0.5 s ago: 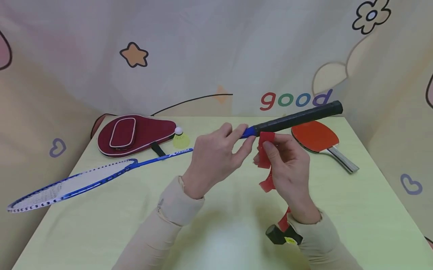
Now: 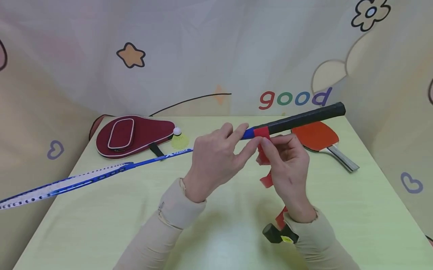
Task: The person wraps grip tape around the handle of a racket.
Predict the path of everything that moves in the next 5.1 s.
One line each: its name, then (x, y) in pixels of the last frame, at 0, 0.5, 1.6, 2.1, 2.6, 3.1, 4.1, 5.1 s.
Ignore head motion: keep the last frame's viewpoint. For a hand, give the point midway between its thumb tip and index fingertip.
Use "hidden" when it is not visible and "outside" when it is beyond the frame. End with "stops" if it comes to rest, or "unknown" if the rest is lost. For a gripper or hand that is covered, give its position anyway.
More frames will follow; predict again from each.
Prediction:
blue badminton racket with black handle: (179, 153) (165, 143) (174, 144) (180, 150) (179, 149) (182, 150) (172, 143) (180, 155)
red grip tape: (268, 176) (261, 158) (262, 138) (266, 138) (268, 149) (272, 139) (264, 134) (269, 135)
left hand: (252, 135) (236, 120) (247, 124) (258, 140) (258, 147) (262, 141) (248, 122) (256, 139)
right hand: (266, 139) (258, 161) (265, 136) (268, 123) (262, 142) (268, 139) (264, 137) (265, 132)

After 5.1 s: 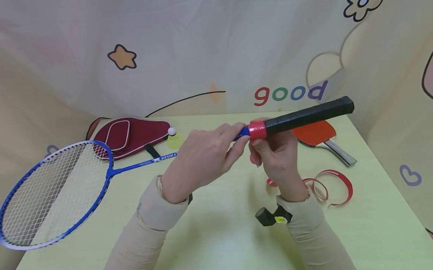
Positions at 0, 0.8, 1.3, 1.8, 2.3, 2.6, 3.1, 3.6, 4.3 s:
blue badminton racket with black handle: (169, 156) (168, 150) (166, 151) (180, 121) (177, 125) (171, 119) (167, 119) (164, 119) (168, 122)
red grip tape: (258, 133) (255, 135) (253, 137) (265, 133) (267, 130) (254, 121) (252, 123) (251, 120) (247, 118)
left hand: (246, 137) (240, 142) (238, 146) (246, 158) (256, 118) (244, 112) (240, 115) (240, 114) (236, 113)
right hand: (254, 130) (255, 135) (252, 131) (268, 132) (268, 132) (255, 124) (252, 121) (248, 123) (251, 116)

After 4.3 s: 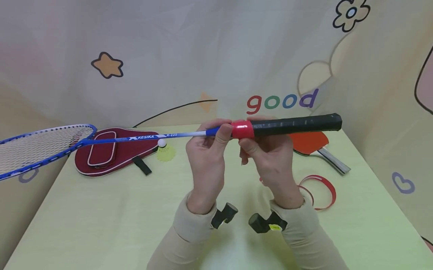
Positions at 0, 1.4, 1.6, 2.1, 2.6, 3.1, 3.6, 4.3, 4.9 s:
blue badminton racket with black handle: (158, 137) (151, 141) (151, 142) (151, 148) (153, 142) stops
red grip tape: (243, 130) (244, 132) (243, 131) (244, 135) (246, 136) stops
right hand: (247, 128) (246, 133) (247, 131) (248, 134) (249, 133) (254, 132) stops

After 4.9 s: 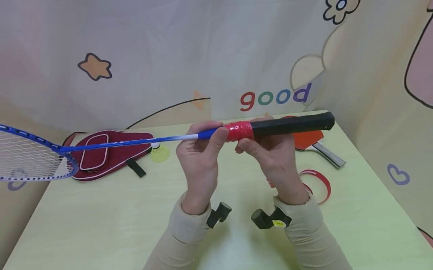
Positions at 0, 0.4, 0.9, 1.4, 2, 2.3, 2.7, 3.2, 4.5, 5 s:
blue badminton racket with black handle: (140, 142) (142, 133) (138, 134) (138, 134) (141, 132) (142, 132) (138, 132) (138, 136) (138, 142) (137, 142)

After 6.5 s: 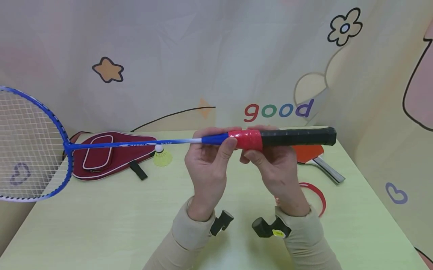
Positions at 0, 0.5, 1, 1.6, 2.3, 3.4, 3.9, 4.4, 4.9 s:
left hand: (229, 136) (230, 136) (233, 133) (234, 134) (231, 135) (230, 135) (238, 136) (232, 135) (230, 134)
right hand: (250, 138) (252, 139) (252, 142) (253, 138) (251, 138) (251, 138) (258, 135) (253, 139) (253, 138)

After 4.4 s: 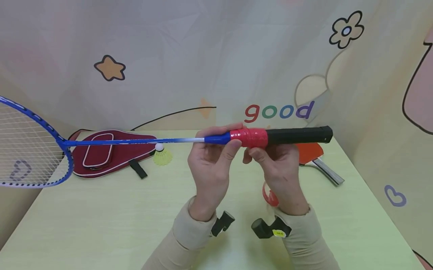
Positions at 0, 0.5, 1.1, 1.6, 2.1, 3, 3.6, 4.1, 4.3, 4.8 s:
blue badminton racket with black handle: (145, 141) (144, 140) (146, 145) (149, 144) (148, 141) (133, 134) stops
red grip tape: (250, 138) (251, 139) (251, 138) (255, 138) (249, 131) (237, 129) (240, 131) stops
left hand: (233, 135) (231, 135) (231, 136) (238, 136) (232, 130) (223, 126) (224, 130) stops
right hand: (254, 139) (254, 139) (257, 136) (261, 135) (255, 135) (243, 134) (248, 126) (248, 128) stops

